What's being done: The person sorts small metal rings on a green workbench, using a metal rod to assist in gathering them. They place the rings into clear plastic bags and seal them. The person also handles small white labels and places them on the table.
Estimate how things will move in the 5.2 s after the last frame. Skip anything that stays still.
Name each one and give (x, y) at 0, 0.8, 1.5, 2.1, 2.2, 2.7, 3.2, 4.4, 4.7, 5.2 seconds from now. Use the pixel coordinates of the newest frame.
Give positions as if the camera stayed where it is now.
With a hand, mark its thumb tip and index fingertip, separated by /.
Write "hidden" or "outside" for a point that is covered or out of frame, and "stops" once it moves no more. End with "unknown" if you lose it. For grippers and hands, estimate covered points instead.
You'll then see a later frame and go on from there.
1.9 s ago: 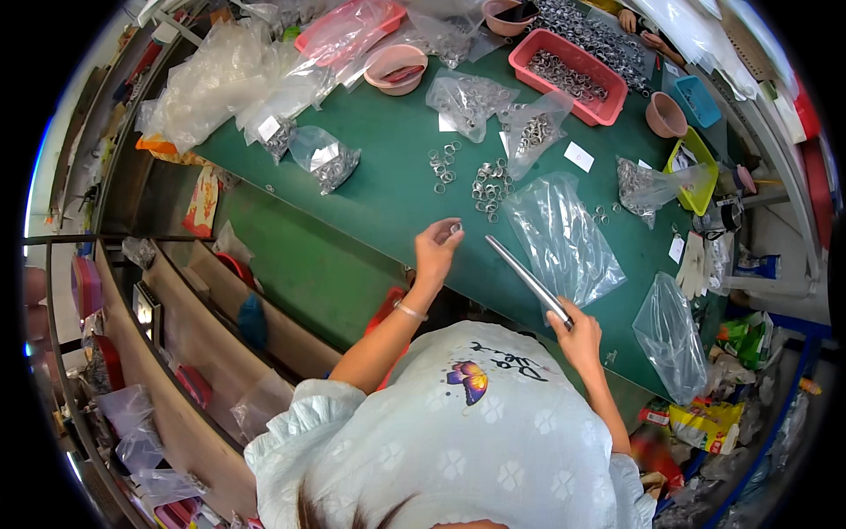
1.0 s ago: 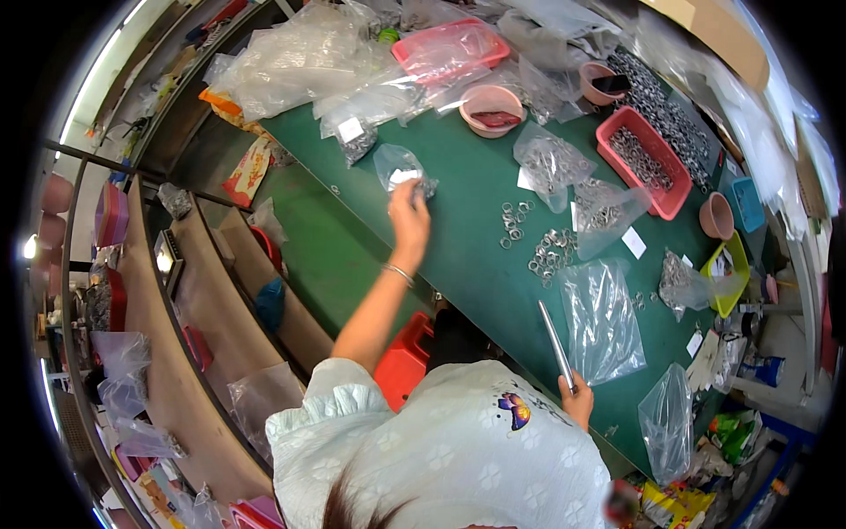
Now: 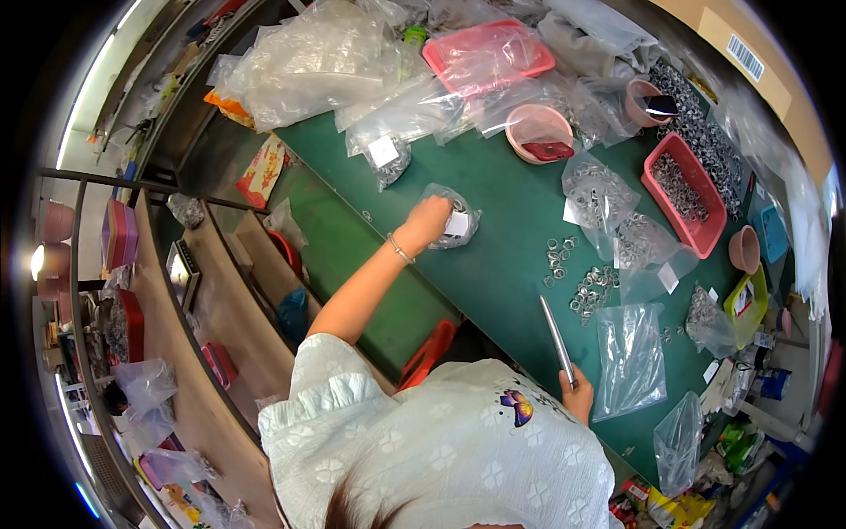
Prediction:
tapered metal ring-sizing rod: (558, 341) (552, 332) (555, 322) (562, 354) (564, 360) (584, 409) (610, 422) (546, 337) (541, 330) (537, 330)
silver ring: hidden hidden (448, 203) (560, 345) (581, 375) (608, 430) (620, 432) hidden hidden hidden
left hand: (440, 224)/(448, 215) (451, 212)/(448, 209) (452, 206)/(446, 206) (553, 358)/(566, 324) (573, 386)/(585, 358) (600, 447)/(616, 417) (618, 447)/(628, 417) (440, 259)/(448, 255) (435, 237)/(441, 231) (436, 225)/(441, 220)
right hand: (561, 374)/(569, 366) (554, 365)/(562, 359) (557, 359)/(565, 349) (582, 397)/(595, 376) (588, 406)/(603, 383) (610, 446)/(633, 425) (625, 463)/(651, 443) (559, 365)/(567, 355) (553, 359)/(562, 350) (549, 358)/(558, 350)

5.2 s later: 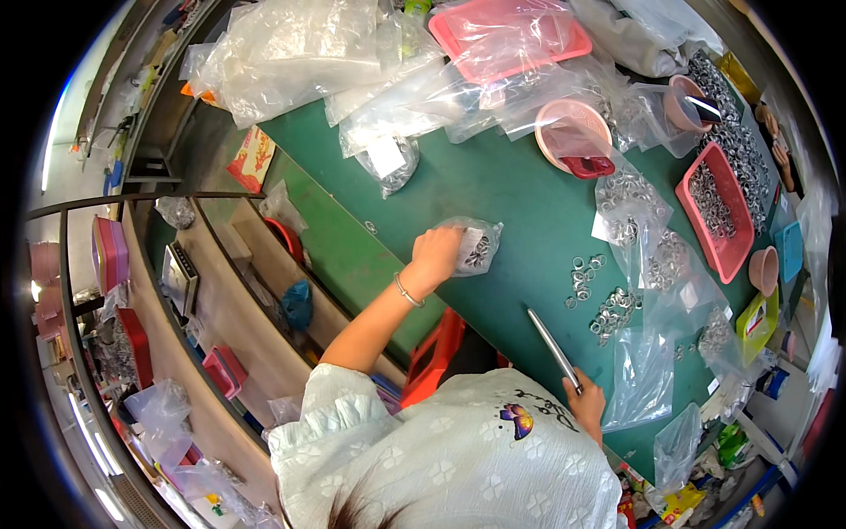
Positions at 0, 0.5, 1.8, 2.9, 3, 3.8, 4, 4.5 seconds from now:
tapered metal ring-sizing rod: (555, 350) (558, 349) (613, 428) (655, 459) (691, 448) (701, 470) (704, 467) (698, 426)
silver ring: hidden (446, 227) (602, 409) (637, 419) (648, 453) (633, 518) (636, 515) hidden
left hand: (451, 245)/(456, 238) (444, 238)/(448, 229) (586, 422)/(594, 402) (621, 431)/(631, 417) (630, 460)/(640, 448) (625, 521)/(633, 513) (627, 518)/(636, 510) (687, 322)/(683, 310)
right hand: (565, 381)/(574, 371) (568, 381)/(577, 371) (614, 475)/(626, 455) (646, 520)/(663, 494) (652, 511)/(670, 483) (648, 514)/(637, 514) (649, 512)/(639, 511) (661, 455)/(658, 449)

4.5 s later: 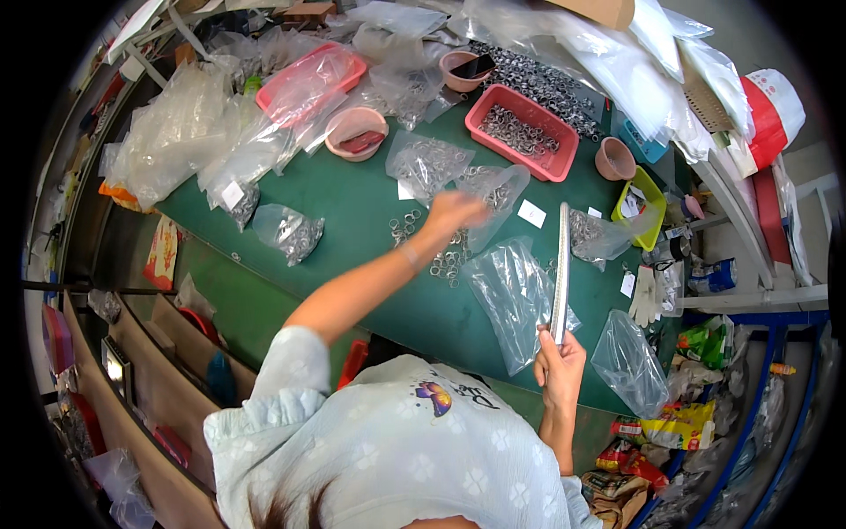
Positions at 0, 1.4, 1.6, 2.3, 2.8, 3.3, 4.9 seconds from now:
tapered metal ring-sizing rod: (562, 278) (414, 248) (409, 247) (414, 257) (412, 260) (396, 298) (405, 392)
silver ring: hidden hidden hidden hidden hidden (316, 294) (428, 414)
left hand: (479, 201)/(479, 199) (299, 247)/(301, 239) (289, 237)/(292, 230) (288, 240)/(290, 238) (281, 237)/(278, 228) (312, 286)/(319, 280) (435, 433)/(433, 399)
right hand: (540, 330)/(535, 328) (425, 291)/(419, 299) (421, 292)/(415, 300) (424, 301)/(419, 309) (423, 309)/(419, 313) (427, 343)/(421, 339) (488, 414)/(481, 391)

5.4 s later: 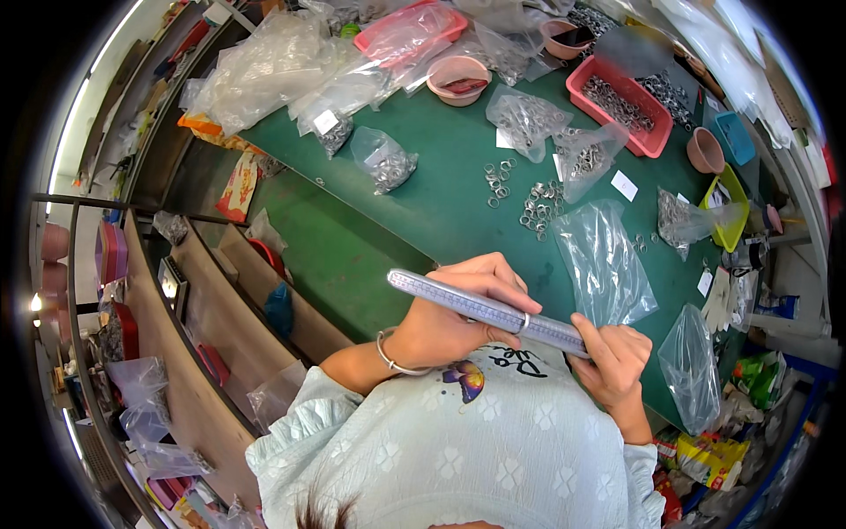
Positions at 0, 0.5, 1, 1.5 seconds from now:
tapered metal ring-sizing rod: (492, 312) (480, 263) (488, 248) (492, 241)
silver ring: (525, 324) (483, 262) (354, 163) hidden
left hand: (525, 352)/(536, 309) (476, 267)/(482, 254) (365, 169)/(359, 158) (390, 178)/(393, 171)
right hand: (574, 352)/(574, 314) (533, 313)/(532, 280) (520, 282)/(523, 264) (515, 276)/(523, 261)

